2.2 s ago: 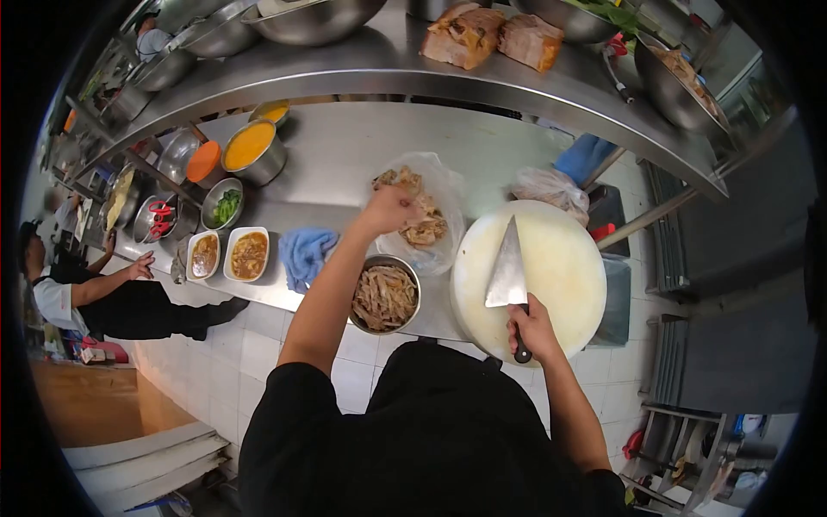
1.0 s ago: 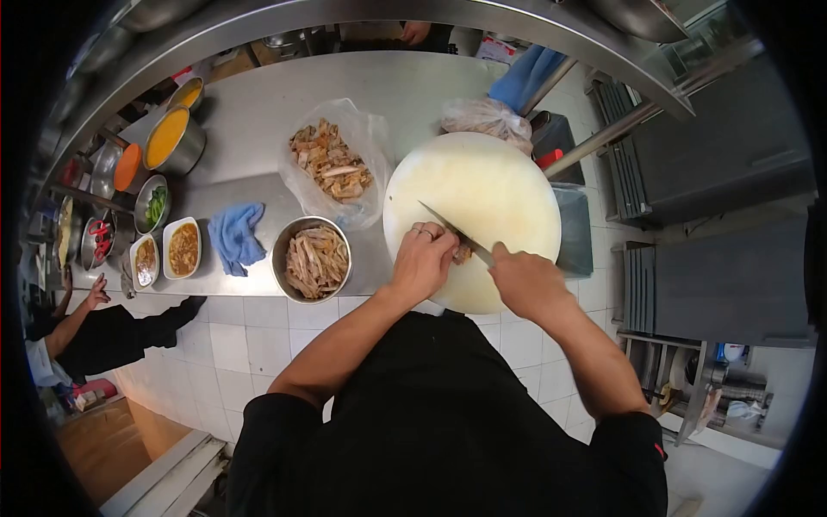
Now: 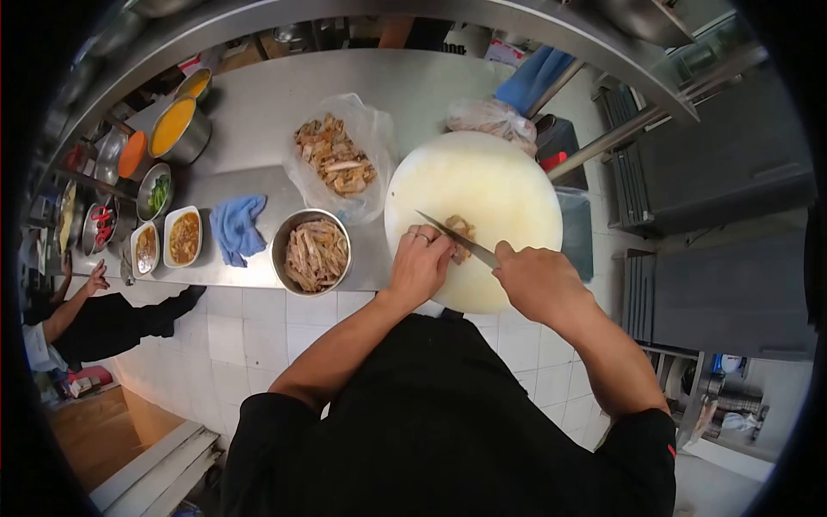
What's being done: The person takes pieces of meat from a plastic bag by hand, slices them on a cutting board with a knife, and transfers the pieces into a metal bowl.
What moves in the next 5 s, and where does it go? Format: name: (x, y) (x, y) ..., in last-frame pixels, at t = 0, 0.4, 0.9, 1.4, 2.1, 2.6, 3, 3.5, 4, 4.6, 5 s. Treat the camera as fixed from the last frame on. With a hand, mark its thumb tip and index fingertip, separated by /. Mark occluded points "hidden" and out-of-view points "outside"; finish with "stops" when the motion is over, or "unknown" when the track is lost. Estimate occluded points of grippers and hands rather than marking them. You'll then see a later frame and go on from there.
wide kitchen knife with black handle: (468, 244) (470, 247) (466, 250) (462, 241) (522, 258) (524, 252) (512, 252) (386, 246) (469, 235) (477, 235) (475, 234)
small piece of cooked meat: (457, 242) (457, 239) (457, 235) (459, 228) (468, 235) (468, 235) (482, 237) (304, 245) hidden hidden hidden
knotted clear plastic bag of browned meat: (491, 121) (491, 121) (491, 121) (491, 121) (491, 121) (491, 121) (491, 121) (491, 121) (491, 121) (519, 137) (486, 117)
left hand: (447, 250)/(450, 248) (445, 250)/(448, 249) (441, 251)/(443, 250) (443, 250)/(446, 248) (458, 262)/(446, 213) (464, 263)/(455, 213) (487, 251)/(469, 208) (330, 235)/(323, 217) (308, 152)/(282, 142) (516, 128)/(525, 115) (498, 84)/(492, 93)
right hand: (496, 270)/(511, 263) (496, 272)/(512, 265) (491, 279)/(507, 274) (486, 268)/(501, 263) (537, 279)/(537, 292) (545, 269)/(548, 276) (523, 275)/(523, 285) (397, 269)/(406, 275) (477, 283)/(494, 257) (483, 280)/(502, 260) (484, 280)/(503, 258)

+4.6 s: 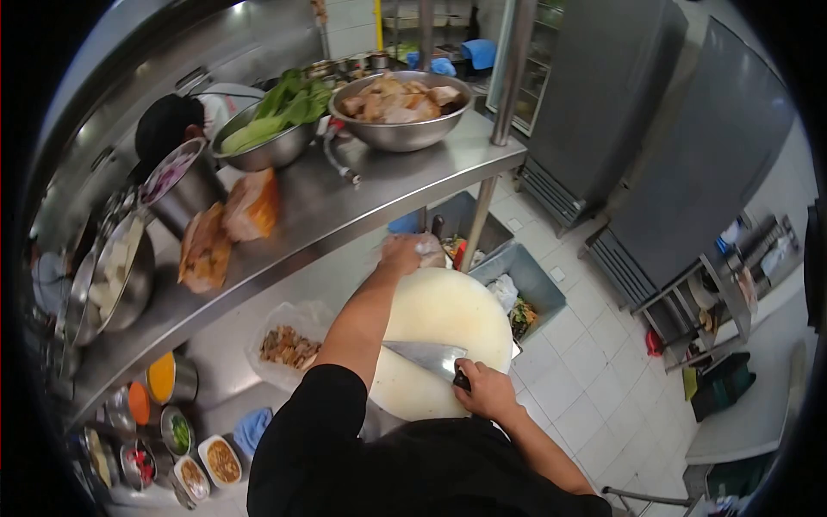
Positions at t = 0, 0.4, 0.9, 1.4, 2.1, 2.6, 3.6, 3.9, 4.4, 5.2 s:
wide kitchen knife with black handle: (434, 358) (433, 357) (466, 322) stops
knotted clear plastic bag of browned meat: (424, 252) (390, 255) (384, 294) (418, 356) (419, 348) (427, 358) (356, 269) (347, 278) (344, 286) (350, 286)
left hand: (415, 250)/(415, 234) (381, 226)/(381, 235) (375, 248)/(371, 253) (405, 331)/(401, 317) (401, 335)/(399, 325) (415, 344)/(412, 338) (355, 288)/(347, 290) (348, 294)/(348, 294) (279, 296)/(283, 302) (342, 310)/(335, 293)
right hand: (458, 388)/(462, 365) (458, 387)/(462, 363) (479, 359)/(484, 339) (417, 329)/(405, 308) (498, 332)/(496, 340) (456, 347)/(442, 322) (378, 249)/(376, 251) (348, 258)/(356, 249) (384, 240)/(379, 240) (368, 268)/(363, 252)

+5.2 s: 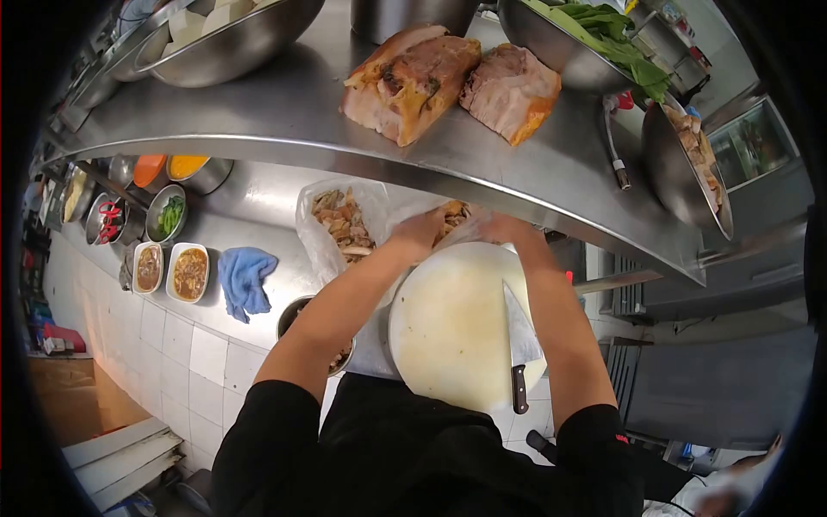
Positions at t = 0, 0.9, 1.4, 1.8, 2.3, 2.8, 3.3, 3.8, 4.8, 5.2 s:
wide kitchen knife with black handle: (521, 339) (521, 339) (521, 332) (518, 345) (489, 342) (482, 346) (485, 351) (474, 345) (467, 355) (462, 359)
handful of browned meat pieces: hidden (422, 225) (473, 285) (477, 363) (482, 367) (483, 363) (480, 362) stops
left hand: (430, 234)/(437, 213) (415, 244)/(415, 226) (477, 270)/(477, 269) (472, 352)/(474, 338) (474, 356)/(476, 352) (468, 355)/(470, 355) (459, 352)/(463, 350) (457, 351)/(462, 348) (448, 364)/(452, 361) (446, 370)/(453, 366)
right hand: (485, 219)/(490, 200) (518, 286)/(519, 271) (517, 384)/(532, 360) (543, 387)/(546, 369) (523, 377)/(526, 369) (523, 381)/(523, 374) (519, 379)/(524, 371) (511, 371)/(512, 362) (496, 385)/(506, 375) (495, 388)/(503, 381)

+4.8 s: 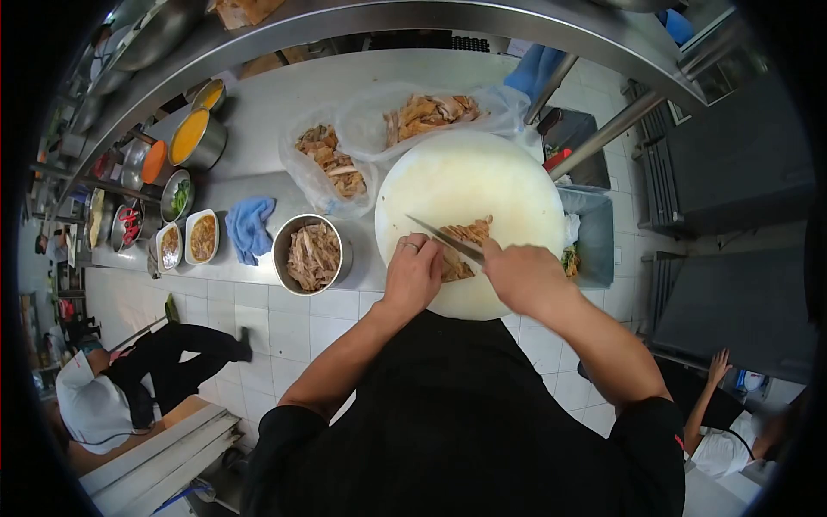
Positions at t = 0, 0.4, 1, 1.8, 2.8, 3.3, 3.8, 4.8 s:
wide kitchen knife with black handle: (457, 246) (454, 251) (456, 254) (455, 264) (451, 270) (452, 240) (462, 237) (474, 262)
left hand: (435, 255)/(437, 251) (435, 263)/(440, 256) (442, 267)/(442, 262) (440, 283)/(444, 278) (435, 284)/(443, 276) (440, 285)/(443, 281) (441, 280)/(436, 264) (483, 258)/(470, 229)
right hand: (489, 271)/(501, 259) (489, 275)/(499, 268) (497, 271)/(497, 263) (496, 273)/(498, 270) (478, 274)/(493, 265) (489, 262)/(501, 256) (491, 247)/(498, 241) (486, 280)/(483, 280)

